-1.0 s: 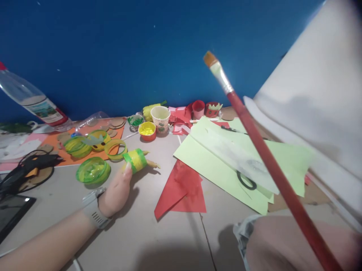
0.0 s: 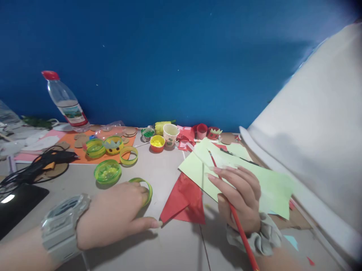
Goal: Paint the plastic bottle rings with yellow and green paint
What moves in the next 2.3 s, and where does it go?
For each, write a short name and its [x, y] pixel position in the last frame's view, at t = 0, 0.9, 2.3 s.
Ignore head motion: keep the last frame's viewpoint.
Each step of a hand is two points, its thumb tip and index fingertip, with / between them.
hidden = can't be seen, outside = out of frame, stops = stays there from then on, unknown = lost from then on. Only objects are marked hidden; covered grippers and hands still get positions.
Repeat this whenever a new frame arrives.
red-handled paintbrush: [231, 206] [216, 199] [210, 196]
green and yellow striped plastic ring: [142, 192] [145, 204] [151, 205]
left hand: [160, 217]/[140, 210] [164, 261]/[139, 229] [155, 252]/[147, 230]
right hand: [221, 192]/[208, 176] [210, 184]/[198, 178] [204, 185]/[193, 182]

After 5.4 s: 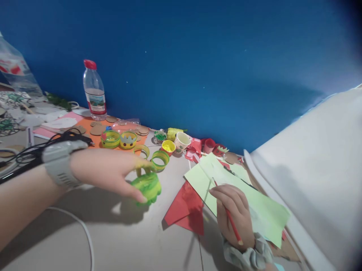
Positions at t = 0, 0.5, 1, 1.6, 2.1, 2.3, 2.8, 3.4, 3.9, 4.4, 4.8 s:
red-handled paintbrush: [225, 205] [225, 207] [234, 176] [168, 115] [166, 117] [166, 117] [170, 116] [184, 113] [256, 244] outside outside
green and yellow plastic bottle bottom: [146, 188] [173, 199] [168, 193] [164, 204] [165, 201] [165, 198] [166, 194] [166, 192] [167, 189] [168, 181] [169, 181]
left hand: [142, 194]/[152, 168] [172, 203]/[176, 181] [168, 192]/[180, 188] [163, 232]/[177, 196] [163, 230]/[177, 188] [165, 225]/[178, 182] [168, 218]/[178, 179] [167, 220]/[176, 180] [172, 202]/[173, 169] [176, 189]/[173, 164] [177, 190]/[174, 164]
right hand: [219, 199]/[210, 193] [224, 203]/[213, 194] [216, 162]/[211, 158] [161, 115]/[165, 114] [157, 117]/[161, 116] [157, 118]/[161, 116] [161, 115]/[165, 114] [181, 103]/[176, 112] [292, 270]/[256, 241] outside/[244, 264] [260, 261]/[242, 253]

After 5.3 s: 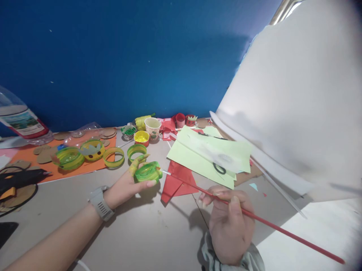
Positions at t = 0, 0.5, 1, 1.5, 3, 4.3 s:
red-handled paintbrush: [233, 206] [232, 208] [225, 214] [224, 209] [230, 200] [231, 199]
left hand: [157, 178]/[149, 152] [157, 180]/[148, 152] [158, 181]/[150, 152] [158, 180]/[150, 151] [155, 185]/[150, 151] [155, 185]/[151, 152]
right hand: [233, 197]/[220, 201] [233, 200]/[219, 204] [231, 203]/[217, 205] [230, 202]/[217, 204] [233, 196]/[220, 200] [233, 187]/[222, 190]

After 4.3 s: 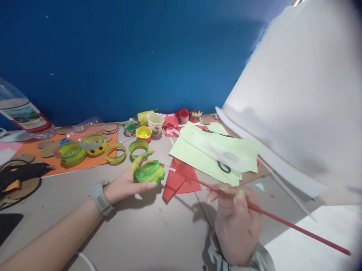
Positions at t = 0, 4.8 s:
red-handled paintbrush: [238, 201] [207, 199]
green and yellow plastic bottle bottom: [149, 173] [136, 160]
left hand: [156, 183]/[152, 148] [137, 163]/[145, 154]
right hand: [240, 188]/[227, 191] [206, 188]/[192, 205]

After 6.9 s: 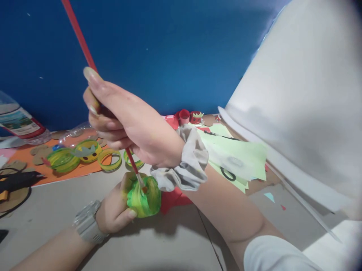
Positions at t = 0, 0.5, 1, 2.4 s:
red-handled paintbrush: [107, 109] [88, 108] [66, 107] hidden
green and yellow plastic bottle bottom: [144, 196] [144, 193] [143, 194] [134, 183]
left hand: [139, 205]/[146, 185] [139, 203]/[144, 175] [140, 202]/[144, 175] [127, 175]/[140, 177]

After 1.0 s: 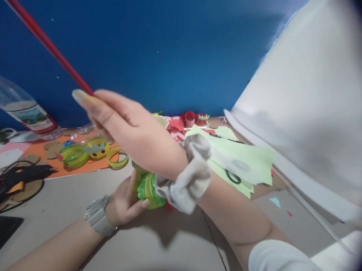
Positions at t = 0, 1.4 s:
red-handled paintbrush: [101, 104] [91, 84]
green and yellow plastic bottle bottom: [152, 190] [143, 179]
left hand: [149, 198]/[152, 172] [137, 172]/[149, 175]
right hand: [88, 85]/[105, 118] [77, 76]/[83, 119]

